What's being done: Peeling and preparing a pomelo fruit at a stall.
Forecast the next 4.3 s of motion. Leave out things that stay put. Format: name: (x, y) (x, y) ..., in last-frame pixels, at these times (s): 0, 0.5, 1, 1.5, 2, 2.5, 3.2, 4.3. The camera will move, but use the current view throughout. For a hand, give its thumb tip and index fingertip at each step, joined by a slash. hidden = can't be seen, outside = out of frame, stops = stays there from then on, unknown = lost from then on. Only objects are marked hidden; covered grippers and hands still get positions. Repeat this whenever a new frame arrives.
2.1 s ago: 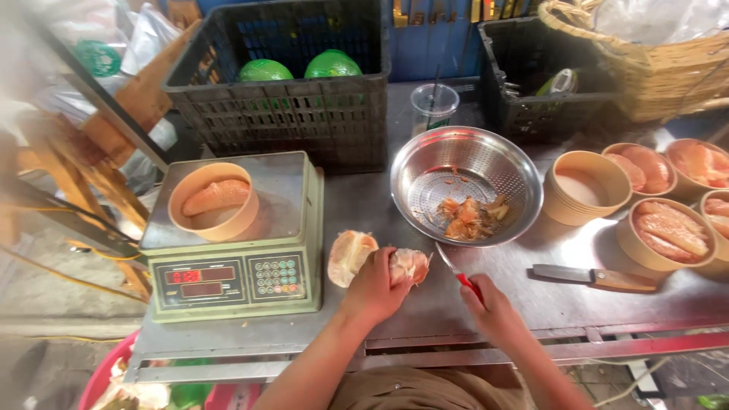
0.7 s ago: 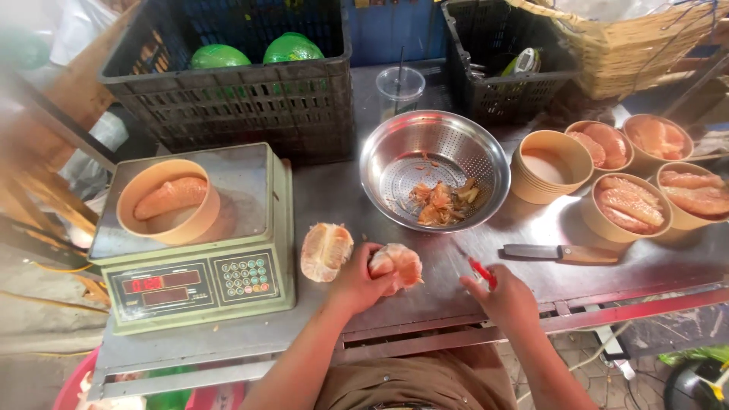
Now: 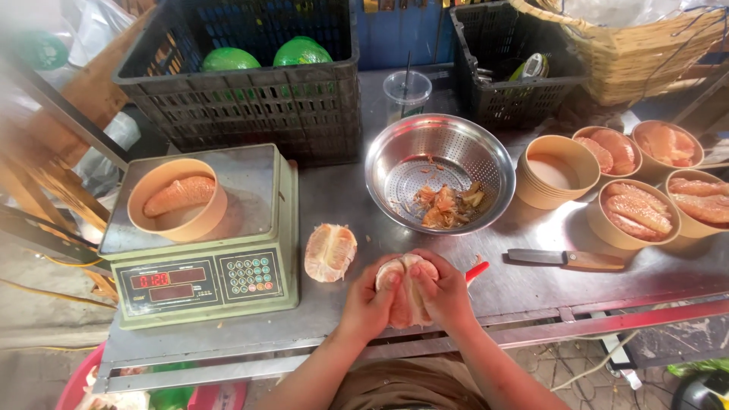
red-handled paring knife: (474, 272) (474, 272) (474, 272) (474, 272) (455, 288) (438, 296) (406, 311) (402, 281)
peeled pomelo wedge: (415, 289) (425, 283) (455, 266) (436, 265) (387, 264) (380, 261) (393, 268) (390, 271)
peeled pomelo wedge: (393, 287) (388, 285) (387, 275) (374, 262) (368, 245) stops
left hand: (396, 276)/(401, 260) (372, 265)/(388, 254) (349, 263)/(371, 248) (390, 267)/(385, 238) (374, 260)/(395, 253) (357, 250)/(386, 249) (368, 252)/(400, 257) (370, 258)/(392, 254)
right hand: (413, 267)/(412, 256) (439, 257)/(422, 254) (510, 253)/(468, 238) (477, 235)/(435, 232) (473, 289)/(452, 269) (456, 290)/(450, 275) (423, 324)/(414, 288) (415, 295)/(407, 262)

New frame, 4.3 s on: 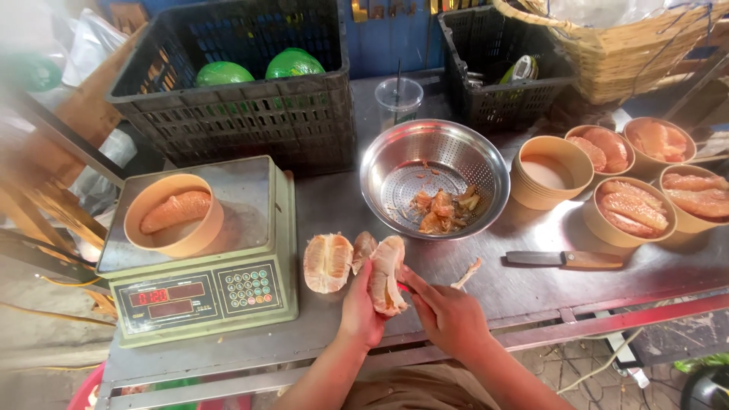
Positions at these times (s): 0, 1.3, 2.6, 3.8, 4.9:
red-handled paring knife: (399, 285) (415, 271) (442, 291) (433, 257) (462, 199)
peeled pomelo wedge: (387, 276) (388, 282) (389, 283) (356, 257) (402, 157)
torn pomelo membrane: hidden hidden hidden (400, 266) (439, 209)
left hand: (368, 263)/(389, 258) (368, 268)/(393, 263) (370, 273)/(385, 256) (341, 243)/(343, 235) (386, 137)/(391, 138)
right hand: (412, 298)/(403, 266) (419, 281)/(411, 250) (440, 284)/(429, 298) (417, 265)/(416, 264) (454, 204)/(457, 200)

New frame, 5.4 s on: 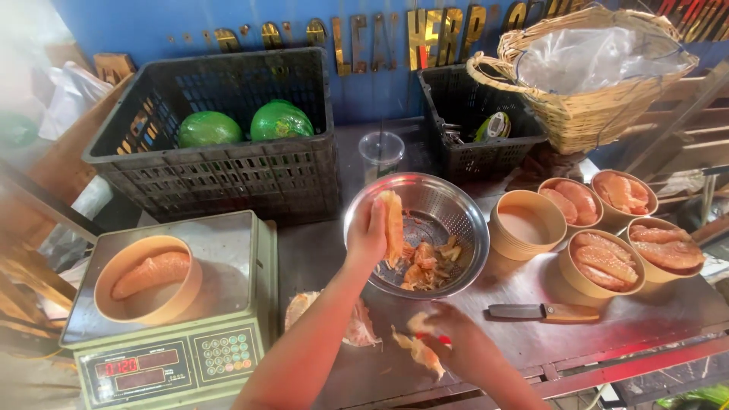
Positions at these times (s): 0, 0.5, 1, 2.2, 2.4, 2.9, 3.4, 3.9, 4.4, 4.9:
red-handled paring knife: (436, 338) (417, 337) stops
peeled pomelo wedge: (391, 227) (387, 223) (389, 222) (388, 227) (395, 230) (393, 229) (368, 225) (377, 225) (381, 225) (370, 222)
left hand: (378, 202)/(384, 195) (374, 205)/(385, 207) (400, 225)/(379, 198) (388, 233)/(382, 209) (384, 229)/(387, 211) (396, 226)/(393, 213) (362, 208)/(372, 205) (368, 212)/(372, 198) (382, 209)/(389, 211) (343, 196)/(366, 199)
right hand: (425, 334)/(429, 320) (411, 213)/(397, 196) (420, 212)/(398, 195) (404, 215)/(396, 198) (415, 207)/(402, 200) (409, 207)/(403, 207) (416, 215)/(410, 225) (409, 209)/(409, 204) (389, 216)/(393, 213) (416, 209)/(402, 214)

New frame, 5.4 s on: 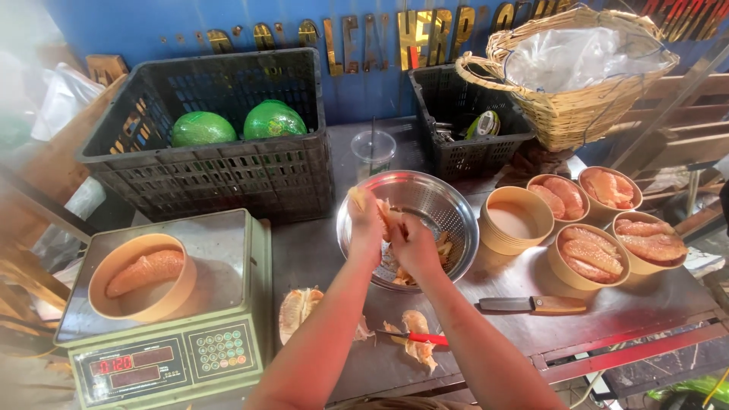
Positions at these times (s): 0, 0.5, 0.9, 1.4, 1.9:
peeled pomelo wedge: (371, 213) (382, 230) (399, 237) (394, 234) (388, 219)
left hand: (363, 192)/(369, 189) (388, 224)/(396, 219) (391, 250)/(387, 220) (391, 237)/(385, 207) (384, 211)/(394, 215)
right hand: (391, 225)/(391, 219) (447, 203)/(444, 204) (431, 224)/(430, 210) (404, 240)/(402, 239) (404, 231)/(400, 235)

